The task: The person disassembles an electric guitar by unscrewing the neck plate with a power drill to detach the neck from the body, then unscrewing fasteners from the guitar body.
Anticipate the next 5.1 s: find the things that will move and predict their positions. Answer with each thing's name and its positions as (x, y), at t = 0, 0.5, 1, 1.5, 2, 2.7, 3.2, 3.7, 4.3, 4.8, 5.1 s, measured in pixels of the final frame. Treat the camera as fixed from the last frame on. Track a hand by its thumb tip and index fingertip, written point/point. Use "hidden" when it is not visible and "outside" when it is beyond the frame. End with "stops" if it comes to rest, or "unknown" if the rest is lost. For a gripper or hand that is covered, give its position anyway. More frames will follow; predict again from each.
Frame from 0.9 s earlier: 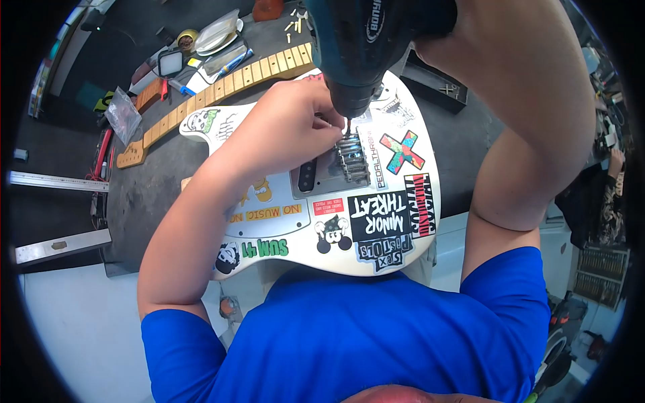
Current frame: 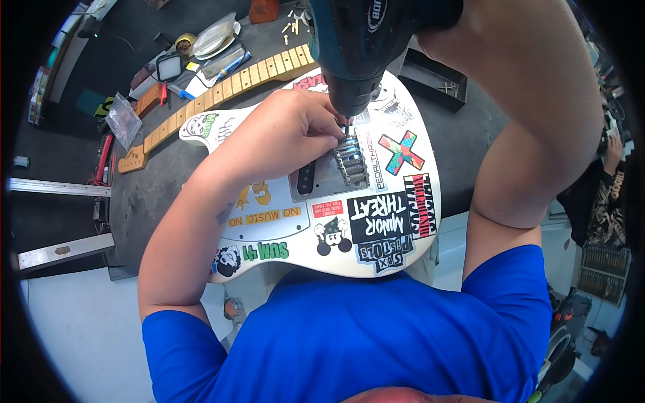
teal cordless power drill: (361, 32) (368, 28) (371, 25) (432, 8) (562, 12) (405, 15) (373, 39) (364, 53) (369, 67) (353, 65) (351, 56)
left hand: (333, 142)/(340, 134) (330, 141)/(340, 135) (331, 134)/(338, 130) (346, 116)/(342, 117) (413, 49)/(411, 47) (355, 135)/(357, 129) (354, 145)/(357, 140) (346, 151)/(351, 143) (341, 150)/(350, 149) (339, 146)/(348, 136) (346, 149)/(351, 139)

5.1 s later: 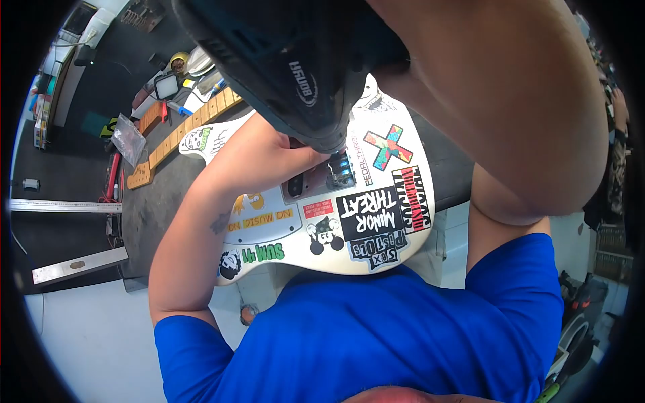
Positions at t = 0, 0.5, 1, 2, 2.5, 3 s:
teal cordless power drill: (294, 62) (304, 58) (315, 7) (282, 15) outside hidden
small metal screw: hidden hidden hidden (336, 150) (341, 117) hidden
left hand: (327, 149)/(332, 139) (325, 157)/(335, 145) (322, 162)/(334, 144) (308, 158)/(332, 148) (337, 160)/(338, 135) (427, 35)/(431, 29)
right hand: (425, 70)/outside (431, 64)/outside (385, 21)/outside unknown

